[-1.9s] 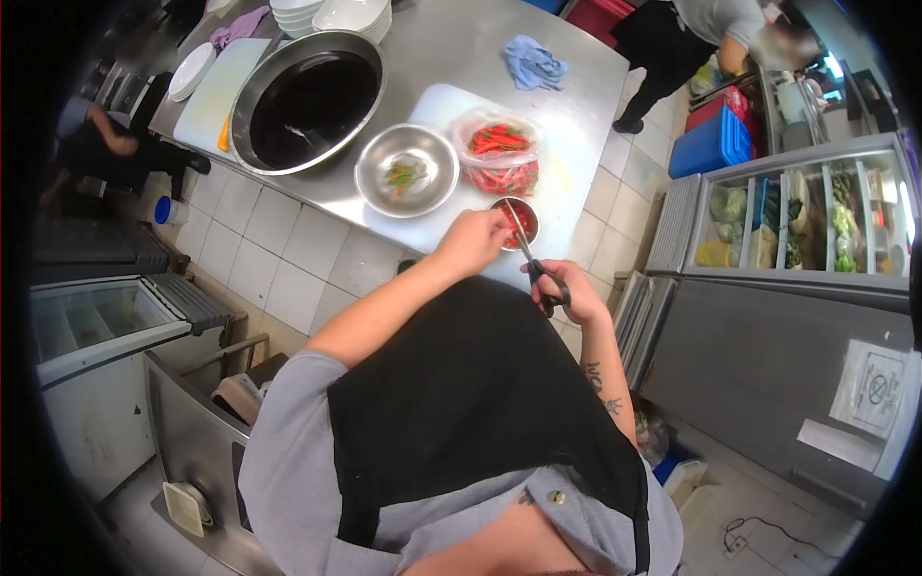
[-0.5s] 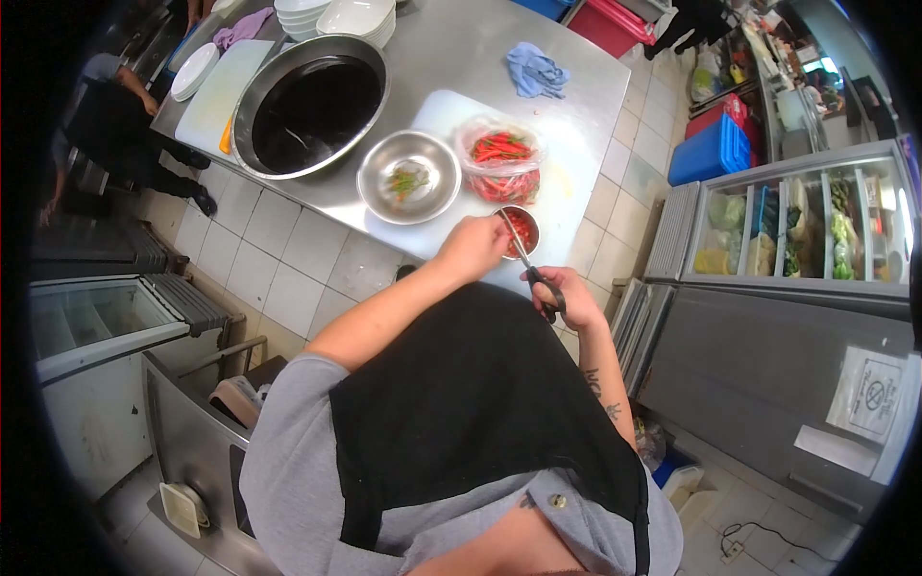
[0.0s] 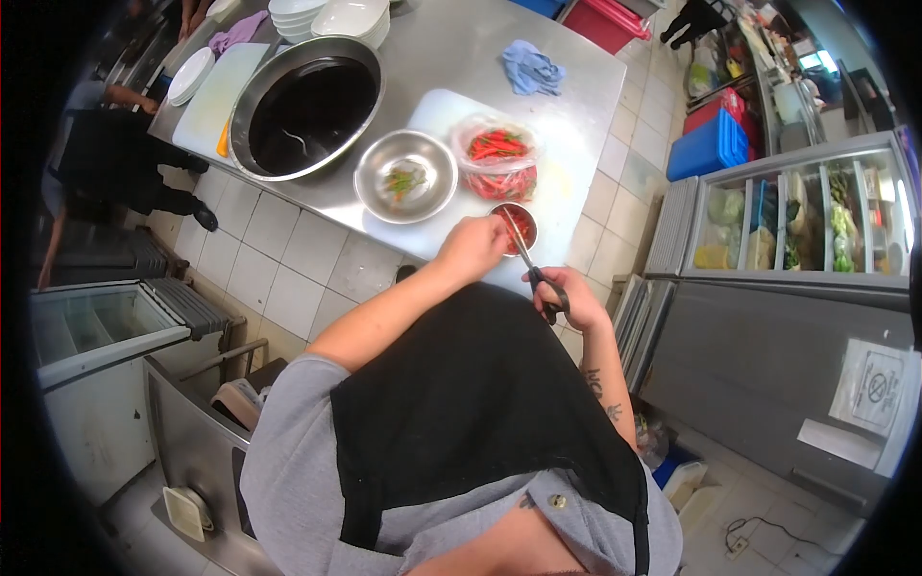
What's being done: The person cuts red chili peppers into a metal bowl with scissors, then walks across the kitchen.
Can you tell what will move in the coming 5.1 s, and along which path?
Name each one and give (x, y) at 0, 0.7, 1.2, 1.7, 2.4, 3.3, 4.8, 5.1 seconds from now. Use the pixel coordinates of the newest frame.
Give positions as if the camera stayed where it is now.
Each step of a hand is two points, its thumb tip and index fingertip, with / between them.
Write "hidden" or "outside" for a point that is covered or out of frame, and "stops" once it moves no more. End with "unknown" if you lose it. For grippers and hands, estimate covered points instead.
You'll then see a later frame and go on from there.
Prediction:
black-handled scissors: (532, 266) (530, 271) (534, 274) (531, 270) (532, 265) (551, 267) (537, 264) (535, 266)
red chili pepper: hidden hidden hidden hidden hidden (513, 206) (500, 224) (504, 228)
left hand: (505, 236)/(501, 235) (507, 239)/(502, 238) (509, 240)/(505, 238) (508, 239)/(504, 237) (442, 179)/(443, 173) (506, 199)/(506, 199) (499, 222)/(496, 222) (498, 226)/(494, 228)

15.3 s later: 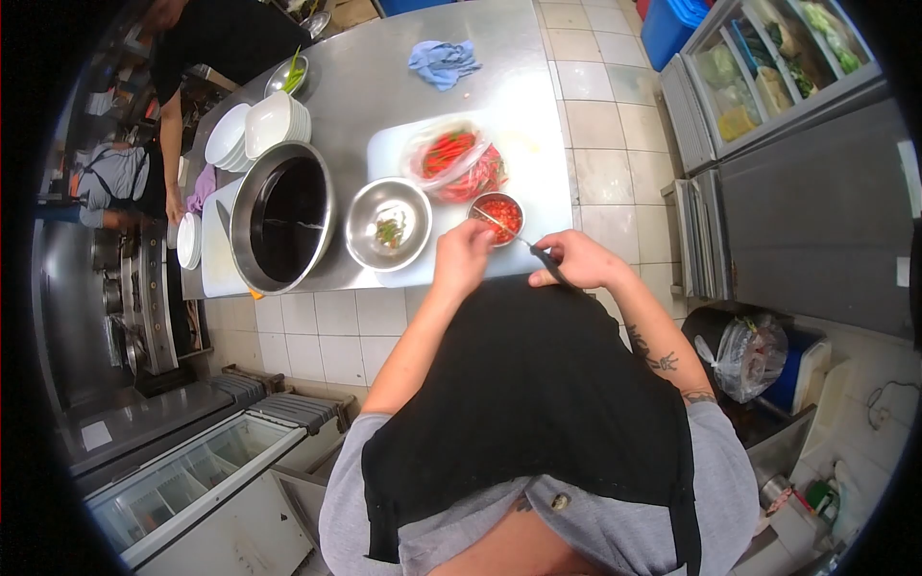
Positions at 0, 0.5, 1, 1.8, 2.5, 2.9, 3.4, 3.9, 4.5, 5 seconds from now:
right hand: (532, 285)/(538, 253) (530, 284)/(536, 257) (532, 281)/(537, 254) (532, 280)/(537, 255) (530, 278)/(537, 260) (526, 280)/(536, 256) (528, 279)/(536, 259) (530, 274)/(538, 255) (557, 273)/(552, 251) (555, 275)/(551, 251)

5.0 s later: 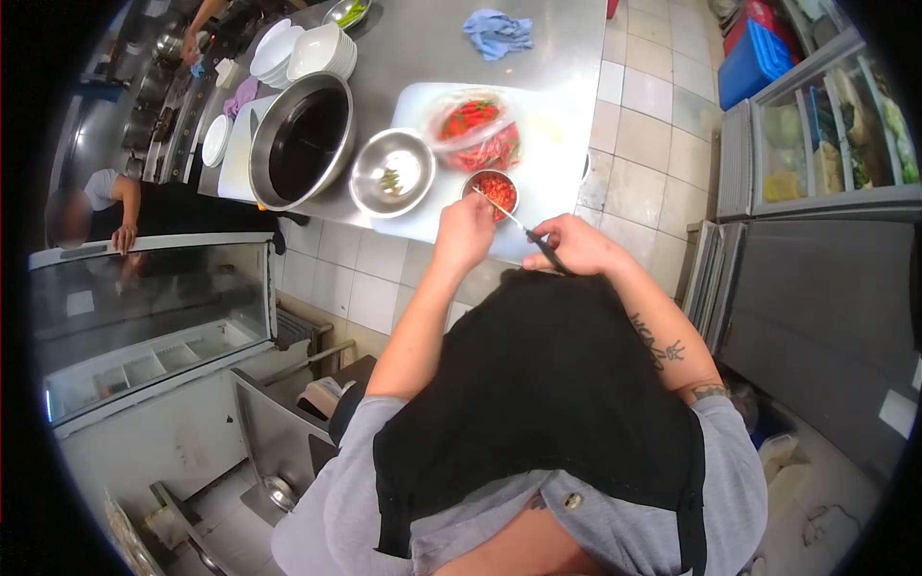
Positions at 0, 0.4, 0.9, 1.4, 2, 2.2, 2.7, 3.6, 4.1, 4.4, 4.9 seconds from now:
black-handled scissors: (527, 232) (524, 230) (551, 159) (542, 142) (542, 142) (542, 142) hidden hidden hidden hidden hidden
left hand: (486, 207)/(487, 212) (484, 205)/(483, 208) (419, 173)/(414, 154) (581, 127)/(573, 117) (611, 116)/(589, 115) (636, 75)/(613, 73) outside outside outside outside outside
right hand: (525, 267)/(534, 243) (520, 262)/(529, 250) (545, 187)/(556, 186) (583, 159)/(582, 150) (660, 107)/(656, 103) (694, 115)/(695, 121) (754, 143)/(753, 146) outside outside outside outside

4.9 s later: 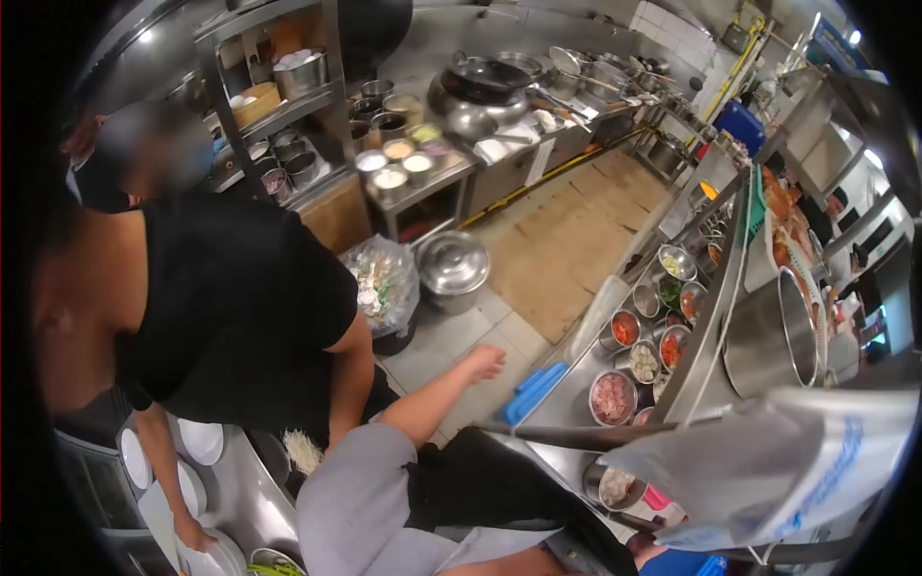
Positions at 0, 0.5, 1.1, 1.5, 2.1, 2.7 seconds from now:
left hand: (502, 353)/(503, 355) (444, 341)/(434, 344) (454, 286)/(446, 289) (537, 250)/(530, 254) (521, 204)/(514, 205) (570, 154)/(566, 153)
right hand: (661, 516)/(654, 515) (658, 524)/(647, 524) (597, 429)/(587, 428) (574, 329)/(572, 338) (624, 229)/(627, 239) (626, 229)/(621, 235)

